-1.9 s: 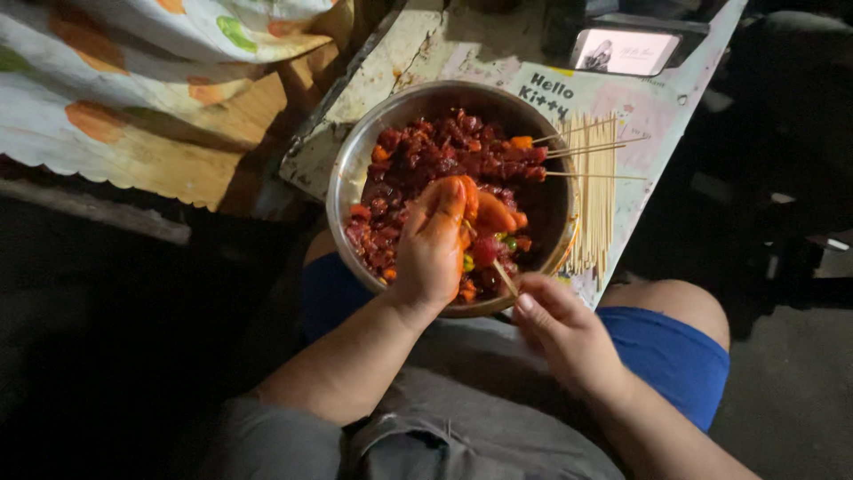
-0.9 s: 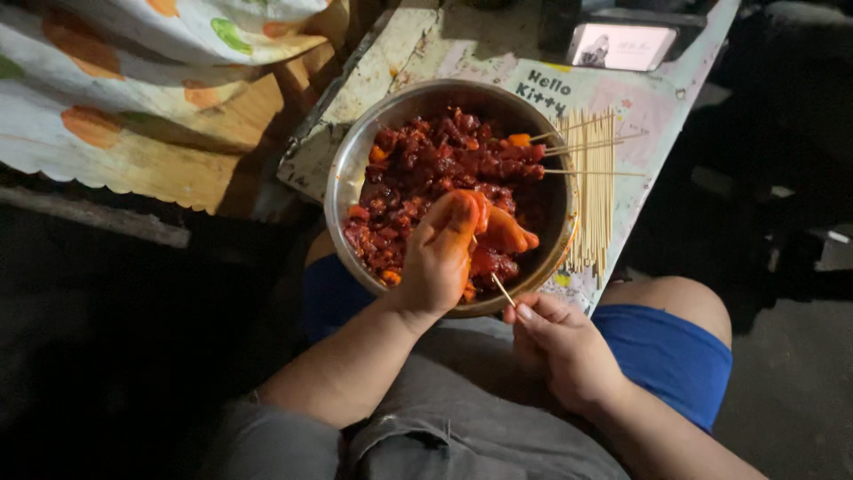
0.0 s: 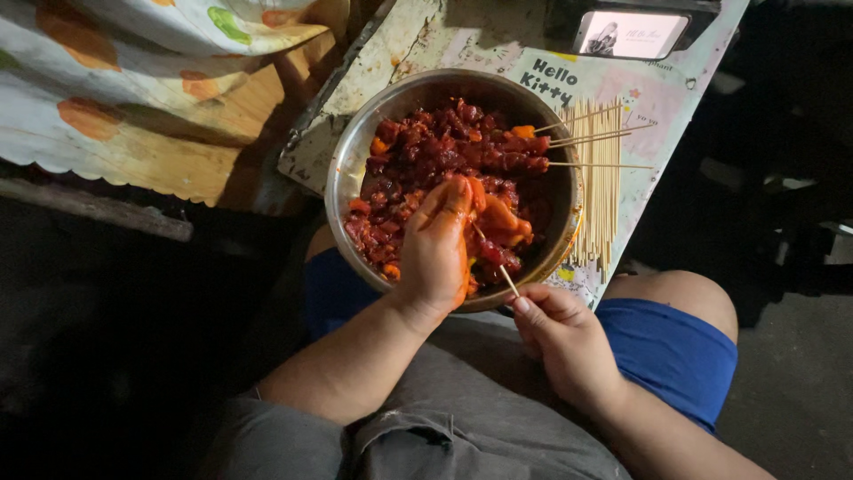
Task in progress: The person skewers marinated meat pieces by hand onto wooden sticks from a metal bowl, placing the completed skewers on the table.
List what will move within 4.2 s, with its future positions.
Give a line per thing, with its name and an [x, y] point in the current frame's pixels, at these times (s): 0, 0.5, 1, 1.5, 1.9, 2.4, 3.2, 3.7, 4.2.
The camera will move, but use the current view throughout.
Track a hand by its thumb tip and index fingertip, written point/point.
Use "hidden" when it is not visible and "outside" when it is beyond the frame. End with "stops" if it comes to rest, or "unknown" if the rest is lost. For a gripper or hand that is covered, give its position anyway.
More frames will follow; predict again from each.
left hand: [458, 189]/[495, 206] [440, 180]/[472, 204] [455, 195]/[491, 212] [478, 189]/[498, 196] [458, 186]/[470, 178] [440, 178]/[468, 157] [459, 196]/[490, 208] [427, 175]/[457, 185] [451, 175]/[476, 188]
right hand: [522, 302]/[508, 301] [544, 285]/[545, 275] [537, 296]/[518, 301] [533, 307]/[517, 307] [520, 318]/[505, 304] [530, 311]/[522, 298] [527, 312]/[516, 297] [527, 312]/[511, 308] [519, 308]/[522, 292]

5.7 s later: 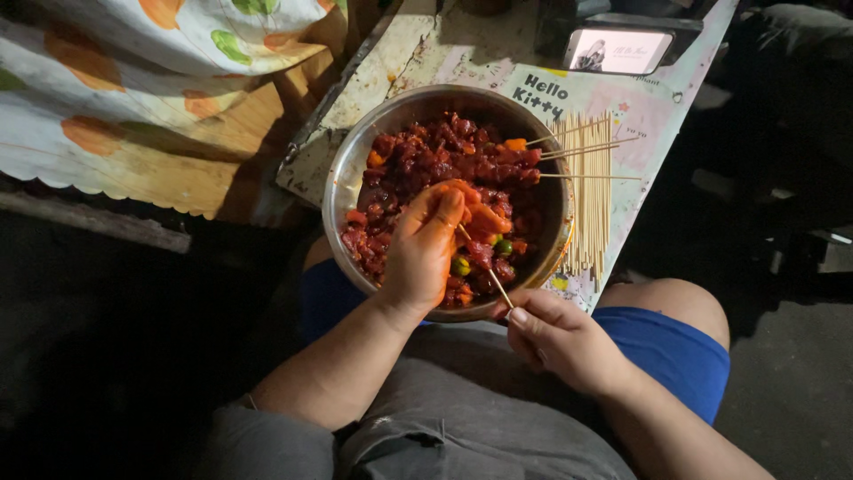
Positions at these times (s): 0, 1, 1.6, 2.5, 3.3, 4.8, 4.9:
wooden skewer with meat: [485, 264] [488, 262] [490, 264] [480, 260] [503, 252] [486, 250] [483, 253]
left hand: [451, 196]/[473, 199] [450, 196]/[474, 200] [439, 190]/[465, 212] [432, 181]/[457, 204] [486, 206]/[507, 210] [428, 170]/[452, 162] [427, 167]/[456, 175]
right hand: [517, 313]/[496, 316] [526, 308]/[508, 309] [523, 306]/[511, 303] [497, 307]/[493, 299] [519, 291]/[509, 284] [516, 302]/[507, 301] [513, 305]/[504, 302]

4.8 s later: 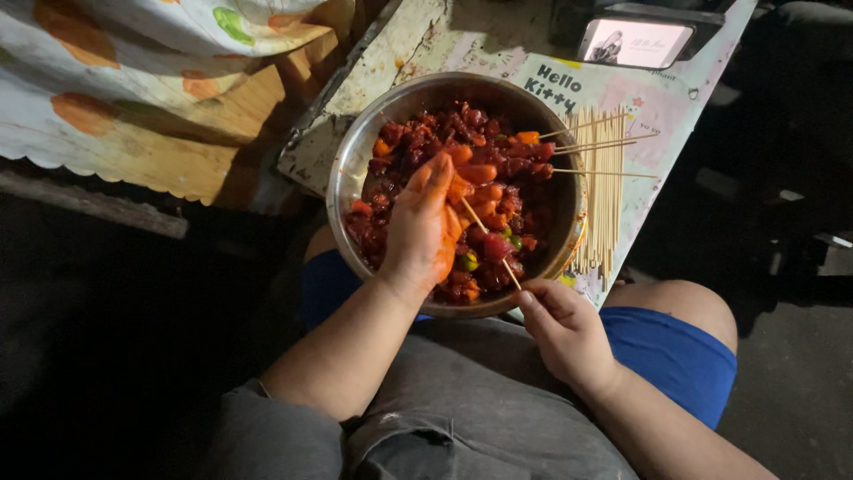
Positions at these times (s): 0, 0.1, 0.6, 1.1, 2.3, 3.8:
left hand: [441, 163]/[464, 155] [439, 159]/[468, 168] [433, 169]/[452, 186] [437, 168]/[454, 189] [435, 162]/[452, 190] [428, 167]/[442, 162]

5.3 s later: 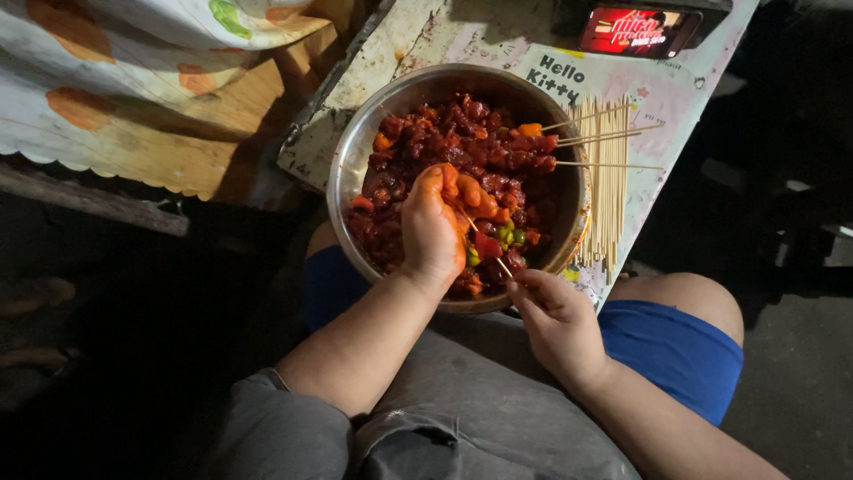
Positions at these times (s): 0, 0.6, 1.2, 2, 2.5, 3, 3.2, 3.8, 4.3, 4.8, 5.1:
wooden skewer with meat: [489, 247] [489, 245] [491, 244] [488, 245] [492, 247] [495, 250] [499, 251] [503, 246] [505, 251] [505, 252] [502, 262]
left hand: [433, 173]/[455, 178] [440, 173]/[460, 178] [441, 169]/[465, 183] [453, 185]/[463, 203] [445, 181]/[464, 194] [455, 185]/[474, 204] [458, 184]/[477, 200] [472, 180]/[486, 184] [476, 182]/[488, 212] [472, 179]/[479, 205] [464, 189]/[468, 217]
right hand: [511, 291]/[511, 282] [512, 288]/[510, 281] [514, 286]/[510, 280] [512, 289]/[513, 284] [529, 291]/[523, 293] [531, 288]/[525, 297] [541, 280]/[516, 282] [525, 299]/[528, 288] [524, 298]/[527, 289] [537, 305]/[539, 293] [536, 316]/[535, 309]

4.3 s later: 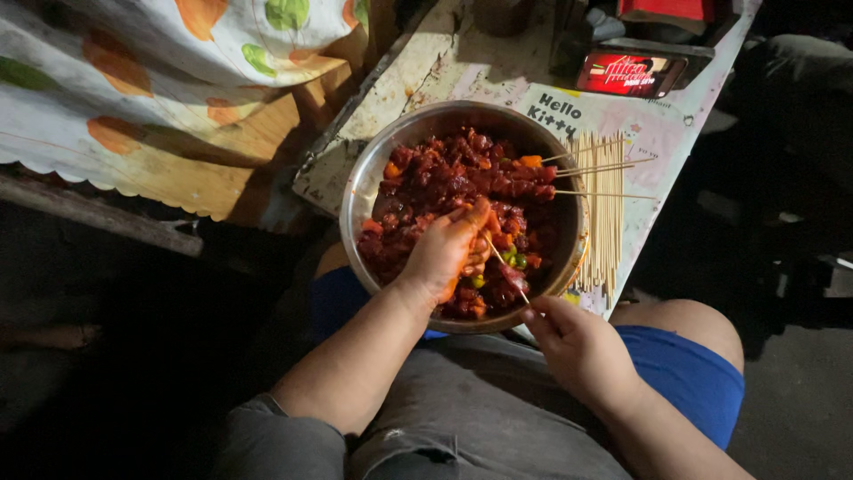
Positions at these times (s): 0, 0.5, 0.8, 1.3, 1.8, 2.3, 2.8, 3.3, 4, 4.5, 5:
wooden skewer with meat: [507, 269] [506, 270] [503, 280] [506, 294] [522, 265] [512, 298] [536, 250] [529, 249] [531, 252] [503, 266] [502, 269]
red marinated meat chunk: hidden hidden hidden hidden hidden hidden hidden hidden [467, 213] [460, 189] [465, 194]
left hand: [479, 203]/[490, 231] [475, 200]/[481, 224] [467, 209]/[470, 236] [488, 268]/[475, 293] [457, 207]/[456, 212] [483, 292]/[464, 279] [448, 207]/[432, 199] [481, 262]/[467, 249] [471, 222]/[478, 205] [447, 185]/[464, 187] [454, 191]/[472, 189]
right hand: [524, 315]/[528, 306] [538, 322]/[539, 310] [537, 333]/[535, 326] [555, 328]/[555, 321] [572, 308]/[574, 301] [559, 334]/[553, 325] [569, 304]/[564, 294] [554, 308]/[542, 310] [557, 311]/[546, 309] [542, 326]/[533, 318] [537, 330]/[530, 320]

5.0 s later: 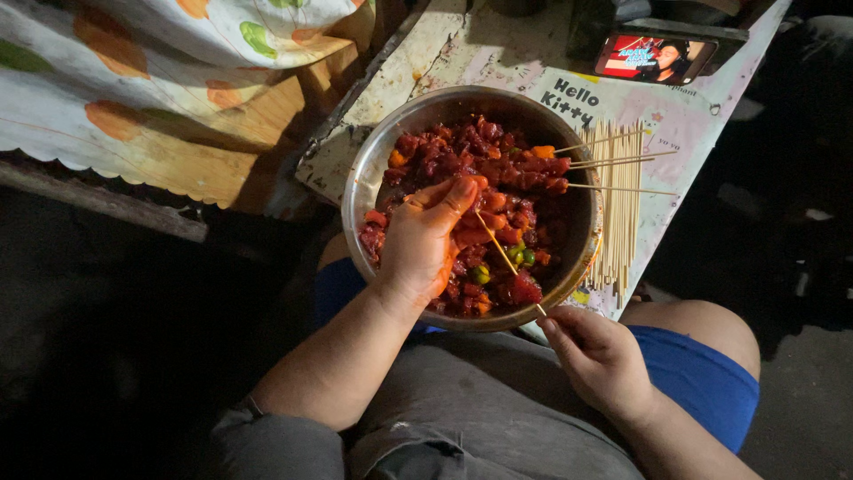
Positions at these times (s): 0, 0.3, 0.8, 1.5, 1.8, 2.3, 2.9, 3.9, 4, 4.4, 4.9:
wooden skewer with meat: [512, 265] [513, 266] [514, 271] [522, 276] [534, 256] [517, 263] [535, 249] [543, 245] [543, 246] [539, 247] [529, 253]
red marinated meat chunk: [475, 188] [476, 191] [482, 204] [507, 228] [519, 217] [503, 234] [536, 251] [541, 244] [541, 244] [537, 247] [526, 252]
left hand: [463, 185]/[482, 183] [464, 189]/[485, 189] [472, 199]/[495, 206] [495, 220]/[522, 229] [529, 254]/[557, 262] [490, 209]/[514, 205] [484, 202]/[487, 176] [457, 229]/[463, 219] [460, 227]/[467, 216] [470, 227]/[460, 215] [459, 184]/[481, 184]
right hand: [546, 329]/[539, 318] [547, 327]/[541, 318] [549, 328]/[543, 322] [548, 330]/[545, 322] [559, 324]/[549, 315] [550, 325]/[545, 318] [563, 318]/[554, 308] [569, 321]/[558, 307] [569, 321]/[556, 309] [566, 320]/[557, 309] [560, 322]/[548, 310]

